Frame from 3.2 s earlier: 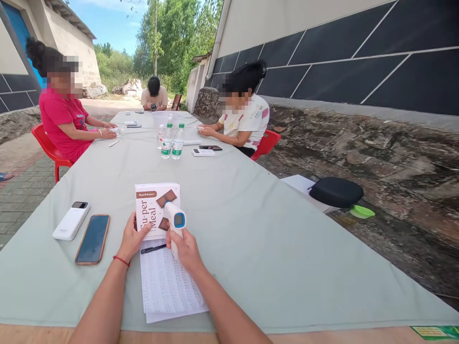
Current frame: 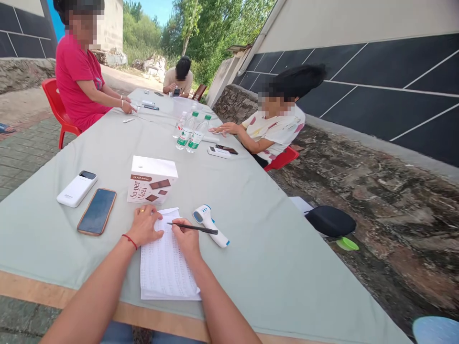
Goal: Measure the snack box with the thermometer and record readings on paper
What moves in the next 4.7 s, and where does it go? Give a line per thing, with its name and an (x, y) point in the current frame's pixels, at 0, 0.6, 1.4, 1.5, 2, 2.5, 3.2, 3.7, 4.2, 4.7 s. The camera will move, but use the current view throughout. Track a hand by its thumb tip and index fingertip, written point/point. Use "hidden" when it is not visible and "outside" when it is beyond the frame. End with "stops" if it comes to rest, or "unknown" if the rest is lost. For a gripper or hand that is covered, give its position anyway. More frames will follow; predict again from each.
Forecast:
white and brown Super Meal snack box: (152, 180) (152, 180) (152, 180) (152, 180) (152, 180) (152, 180) (152, 180) (152, 180) (156, 182) (161, 184)
white and blue infrared thermometer: (211, 225) (211, 225) (211, 225) (211, 225) (211, 225) (211, 225) (211, 225) (211, 225) (211, 225) (204, 218)
black pen: (192, 227) (185, 228) (187, 227) (188, 227) (189, 227) (189, 227) (198, 222) (173, 219) (165, 227) (168, 228)
left hand: (161, 232)/(161, 221) (161, 231)/(162, 221) (160, 231)/(161, 221) (160, 231)/(161, 220) (160, 231)/(161, 220) (159, 231)/(161, 220) (159, 230)/(160, 220) (133, 195)/(122, 187) unknown
right hand: (172, 225)/(172, 223) (169, 226)/(167, 225) (171, 226)/(169, 227) (172, 226)/(170, 226) (172, 226)/(171, 227) (173, 226)/(172, 229) (180, 221)/(178, 224) (169, 224)/(166, 222) (173, 224)/(169, 219) (201, 223)/(208, 219)

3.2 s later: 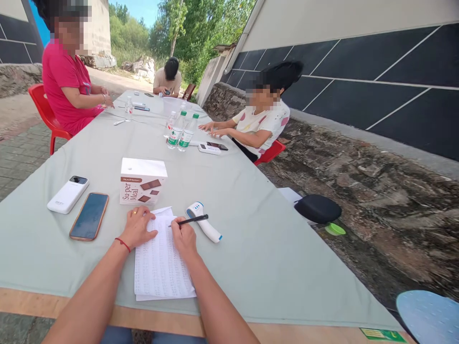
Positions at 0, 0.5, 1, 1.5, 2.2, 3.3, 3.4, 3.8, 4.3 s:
white and brown Super Meal snack box: (142, 182) (142, 182) (147, 184) (152, 186) (164, 196) stops
white and blue infrared thermometer: (204, 223) (204, 223) (204, 223) (198, 216) (209, 203) (178, 209) stops
black pen: (189, 221) (163, 219) (156, 228) stops
left hand: (154, 231)/(155, 221) (126, 198)/(115, 190) unknown
right hand: (174, 221)/(173, 224) (163, 225)/(161, 223) (167, 224)/(163, 219) (195, 222)/(202, 217) (196, 210)/(194, 208) (171, 217)/(169, 224) (171, 217)/(169, 224) (171, 217)/(166, 220) (171, 217)/(166, 221)

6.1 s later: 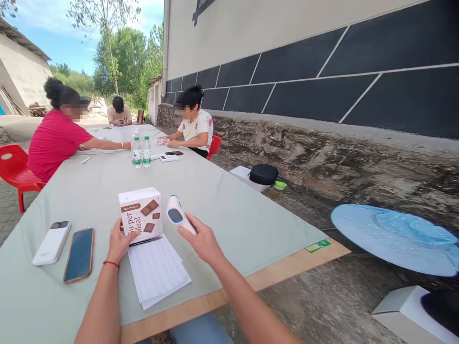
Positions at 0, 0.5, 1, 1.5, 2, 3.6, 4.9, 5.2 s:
white and brown Super Meal snack box: (141, 214) (135, 212) (129, 211) (124, 210) (124, 210) (124, 210) (120, 209) (136, 216)
white and blue infrared thermometer: (179, 217) (189, 232) (189, 232) (189, 232) (189, 232) (189, 232) (180, 228) (176, 218)
black pen: (146, 241) (143, 242) (171, 222) (165, 227) (163, 229) (162, 227) (138, 242) (138, 242)
right hand: (179, 230)/(177, 218) (163, 236)/(160, 232) (157, 228)/(158, 229) (153, 233)/(152, 235) (152, 235)/(151, 237) (153, 236)/(153, 238) (169, 227)/(172, 217) (179, 227)/(179, 222)

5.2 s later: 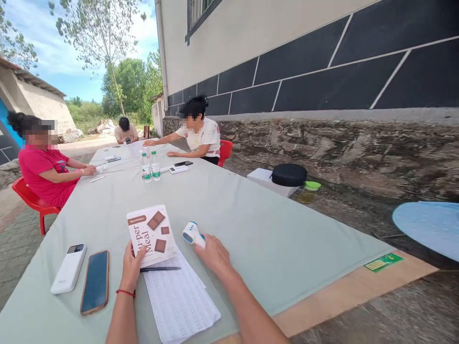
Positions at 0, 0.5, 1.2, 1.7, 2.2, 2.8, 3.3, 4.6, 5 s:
white and blue infrared thermometer: (195, 236) (167, 233) (166, 242) (166, 242) (166, 243) (168, 259) (189, 238) (215, 254) (215, 254)
black pen: (161, 269) (161, 269) (161, 269) (161, 269) (161, 269) (161, 269) (161, 269) (184, 258) (191, 266)
left hand: (144, 245)/(141, 238) (152, 248)/(145, 239) (154, 251)/(145, 240) (154, 251)/(145, 240) (154, 251)/(144, 239) (153, 250)/(146, 239) (154, 250)/(145, 240) (145, 251)/(125, 240) (153, 255)/(124, 239)
right hand: (199, 246)/(199, 240) (163, 240)/(166, 251) (160, 247)/(162, 256) (160, 247)/(162, 258) (160, 248)/(163, 259) (161, 267)/(163, 273) (189, 253)/(187, 236) (180, 266)/(182, 271) (175, 270)/(175, 268)

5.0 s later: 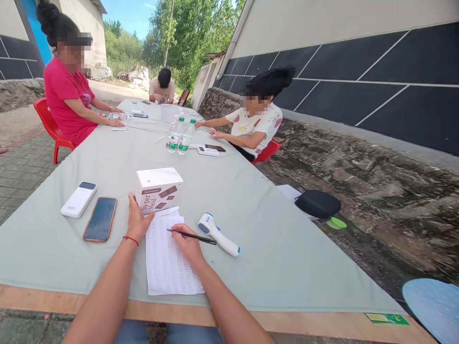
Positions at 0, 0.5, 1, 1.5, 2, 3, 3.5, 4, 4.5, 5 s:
white and brown Super Meal snack box: (158, 190) (157, 190) (157, 190) (157, 190) (157, 190) (157, 190) (155, 189) (159, 194) (163, 198) (162, 200)
white and blue infrared thermometer: (218, 235) (218, 235) (218, 235) (218, 235) (218, 235) (218, 235) (218, 235) (217, 230) (209, 206) (182, 205)
black pen: (192, 236) (186, 236) (185, 236) (186, 236) (184, 237) (190, 238) (162, 227) (167, 228) stops
left hand: (155, 214)/(131, 191) (153, 224)/(129, 193) stops
right hand: (172, 233)/(171, 231) (168, 233)/(166, 233) (168, 236)/(165, 237) (169, 235)/(167, 236) (170, 233)/(166, 233) (177, 232)/(173, 233) (182, 228)/(177, 220) (209, 233)/(214, 230) (204, 211)/(194, 218) (172, 207)/(173, 218)

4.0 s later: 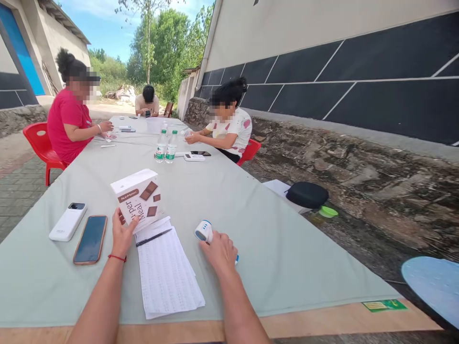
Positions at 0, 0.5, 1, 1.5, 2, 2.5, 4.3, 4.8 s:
white and blue infrared thermometer: (210, 237) (190, 216) (168, 218) (168, 219) (167, 220) (164, 221) (210, 245) (210, 245)
black pen: (154, 237) (154, 237) (154, 237) (154, 237) (154, 237) (154, 237) (156, 243) (186, 245)
right hand: (205, 241)/(209, 237) (189, 221)/(182, 228) (160, 220)/(163, 231) (160, 221)/(161, 230) (159, 222)/(161, 231) (159, 225)/(162, 233) (171, 243)/(169, 247) (168, 240)/(168, 240)

